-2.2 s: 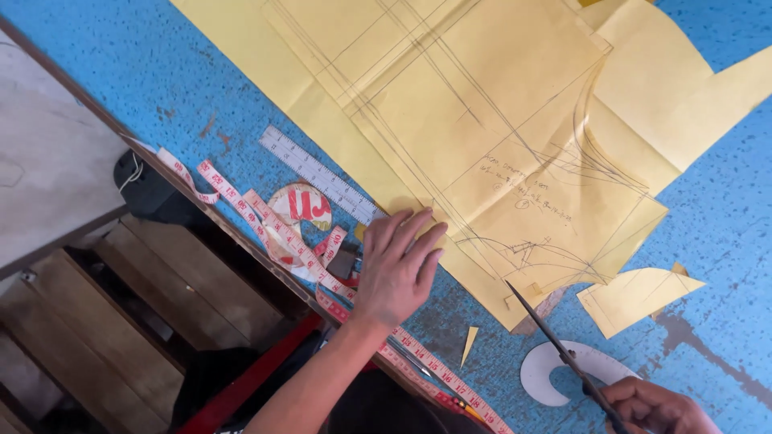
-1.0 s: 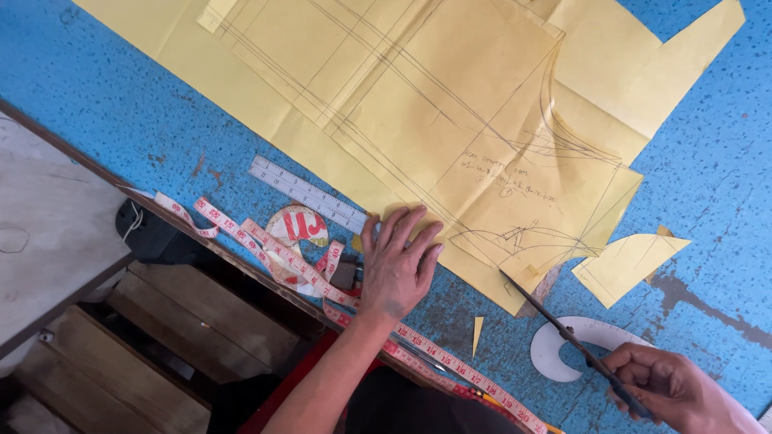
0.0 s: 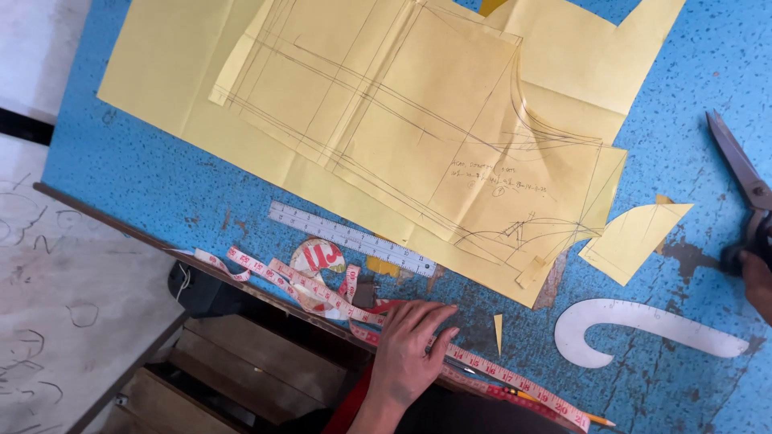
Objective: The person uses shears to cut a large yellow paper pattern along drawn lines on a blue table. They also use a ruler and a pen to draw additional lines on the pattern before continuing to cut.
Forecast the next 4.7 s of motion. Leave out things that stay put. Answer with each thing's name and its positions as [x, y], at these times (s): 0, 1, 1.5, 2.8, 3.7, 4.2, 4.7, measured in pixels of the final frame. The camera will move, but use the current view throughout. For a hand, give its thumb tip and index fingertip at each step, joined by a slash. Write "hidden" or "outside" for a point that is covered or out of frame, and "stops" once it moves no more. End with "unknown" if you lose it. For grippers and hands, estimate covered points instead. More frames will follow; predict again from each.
large black shears: [754, 199] [706, 181] stops
short metal ruler: [352, 239] [352, 239] [348, 236] [456, 214] stops
silver pen: [458, 366] [458, 366] [458, 366] [433, 285] [428, 268] stops
left hand: [454, 331]/[454, 308] [387, 296]/[385, 275] [335, 240]/[333, 225] [434, 218]/[494, 213] [432, 216]/[494, 202] [432, 216]/[496, 198] [426, 214]/[495, 198]
right hand: [738, 243]/[752, 234] [651, 337]/[661, 316] [466, 358]/[484, 356] [433, 276]/[453, 264] [431, 262]/[448, 248] stops

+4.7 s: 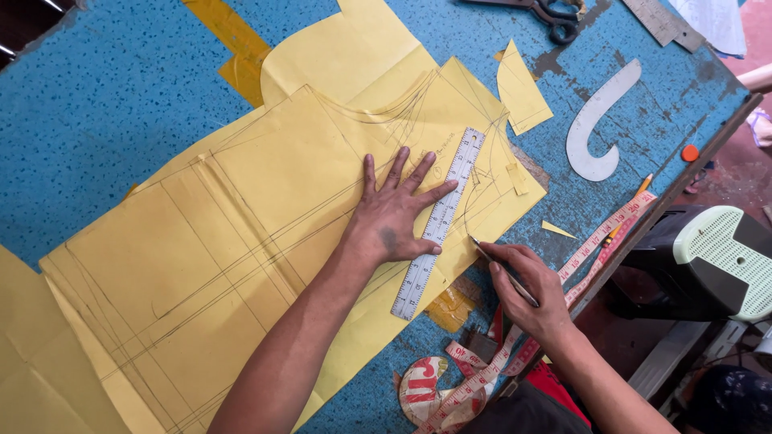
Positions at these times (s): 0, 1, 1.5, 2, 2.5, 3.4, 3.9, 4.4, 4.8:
short metal ruler: [438, 224] [459, 227] [461, 226] [461, 225] [460, 226] [459, 226] [459, 226] [446, 226] [403, 256]
silver pen: [504, 271] [504, 266] [503, 266] [503, 267] [504, 268] [516, 251] [515, 253] [541, 249] [560, 271]
left hand: [440, 253]/[453, 183] [448, 256]/[494, 198] [449, 256]/[491, 197] [449, 256]/[493, 198] [449, 256]/[493, 197] [447, 257]/[493, 198] [446, 257]/[492, 198] [437, 255]/[474, 194] [419, 263]/[407, 209]
right hand: [491, 265]/[479, 244] [491, 255]/[480, 238] [491, 256]/[480, 239] [490, 257]/[480, 241] [489, 258]/[480, 241] [495, 238]/[487, 230] [490, 240]/[484, 236] [520, 235]/[508, 225] [543, 267]/[537, 244]

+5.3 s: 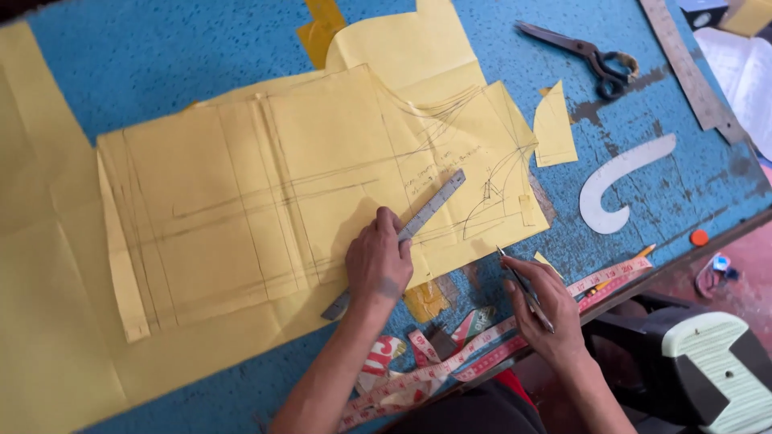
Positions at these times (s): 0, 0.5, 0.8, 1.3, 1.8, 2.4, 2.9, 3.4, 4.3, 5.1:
short metal ruler: [396, 244] [447, 296] [476, 314] [485, 313] [486, 314] [486, 312] [485, 315] [470, 247] [477, 232] [477, 229]
silver pen: [526, 289] [540, 253] [552, 239] [561, 231] [542, 225] [507, 215] [551, 216] [559, 218] [556, 190] [558, 190]
left hand: [408, 240]/[396, 230] [447, 303]/[445, 301] [477, 307]/[466, 295] [486, 306]/[460, 288] [486, 305]/[463, 286] [489, 304]/[465, 287] [486, 304]/[457, 286] [457, 254]/[418, 267] [480, 245]/[456, 241] [481, 245]/[455, 236]
right hand: [510, 283]/[504, 263] [523, 259]/[507, 236] [536, 245]/[518, 229] [543, 236]/[525, 226] [522, 231]/[505, 222] [492, 221]/[480, 220] [524, 219]/[514, 219] [542, 234]/[525, 214] [540, 205]/[529, 187] [541, 209]/[533, 190]

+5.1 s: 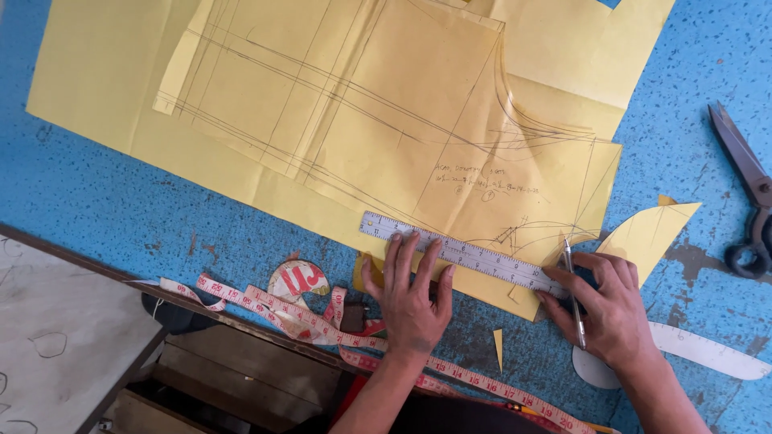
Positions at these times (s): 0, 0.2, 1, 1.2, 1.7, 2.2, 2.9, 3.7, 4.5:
short metal ruler: [467, 256] [467, 255] [468, 254] [467, 253] [465, 252] [450, 251] [451, 251] [472, 329] [459, 343]
silver pen: [574, 292] [574, 293] [574, 291] [574, 292] [567, 295] [493, 244] [501, 248] [583, 383] [526, 334]
left hand: [452, 269]/[440, 243] [453, 269]/[441, 241] [453, 267]/[442, 240] [453, 267]/[443, 241] [473, 262]/[444, 243] [472, 257]/[443, 241] [475, 256]/[443, 241] [458, 345]/[441, 318] [445, 330]/[436, 316]
right hand: [542, 294]/[551, 270] [542, 292]/[551, 271] [543, 292]/[551, 269] [544, 293]/[552, 270] [541, 282]/[533, 262] [466, 242]/[459, 235] [476, 246]/[473, 242] [576, 380]/[568, 337] [506, 347]/[519, 347]

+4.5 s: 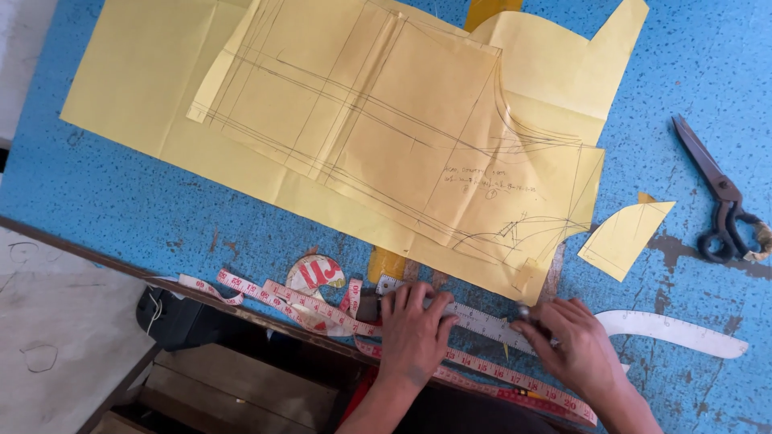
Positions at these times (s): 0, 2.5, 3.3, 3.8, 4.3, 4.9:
large black shears: [724, 190] [675, 262] [587, 296] [588, 294] [602, 304] [554, 367]
short metal ruler: [473, 319] [480, 339] stops
silver pen: [531, 318] [557, 360] stops
yellow paper pattern with drawn lines: [392, 121] [392, 121] [392, 121] [392, 121] [392, 121] [406, 103]
left hand: [456, 317]/[447, 305] [458, 273]/[441, 240] [454, 264]/[444, 243] [453, 263]/[443, 242] [449, 254]/[447, 233] [491, 227]/[523, 194]
right hand: [513, 330]/[525, 330] [709, 321]/[695, 306] [633, 311]/[616, 315] [636, 311]/[618, 310] [643, 327]/[630, 330] [561, 405]/[554, 405]

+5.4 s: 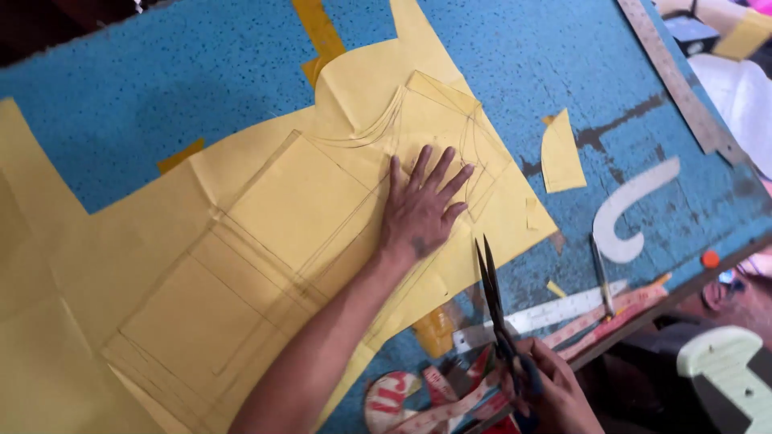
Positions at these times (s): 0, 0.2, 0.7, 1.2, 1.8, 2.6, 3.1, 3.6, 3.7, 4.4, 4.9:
large black shears: [499, 325] [467, 312] [448, 283] [455, 273] [452, 270] [452, 266] [449, 266] [450, 262] [452, 257] [454, 249] [457, 241]
yellow paper pattern with drawn lines: [308, 271] [298, 271] [317, 271] [326, 273] stops
left hand: [464, 201]/[467, 164] [458, 206]/[468, 171] [453, 199]/[458, 160] stops
right hand: [515, 357]/[513, 367] [473, 345]/[467, 349] [441, 312]/[442, 316] [450, 299]/[451, 302] [445, 294]/[444, 301] [444, 291]/[443, 299] [442, 290]/[440, 299] [442, 287]/[441, 294] [444, 281]/[442, 287] [446, 272]/[445, 279] [450, 263]/[448, 268]

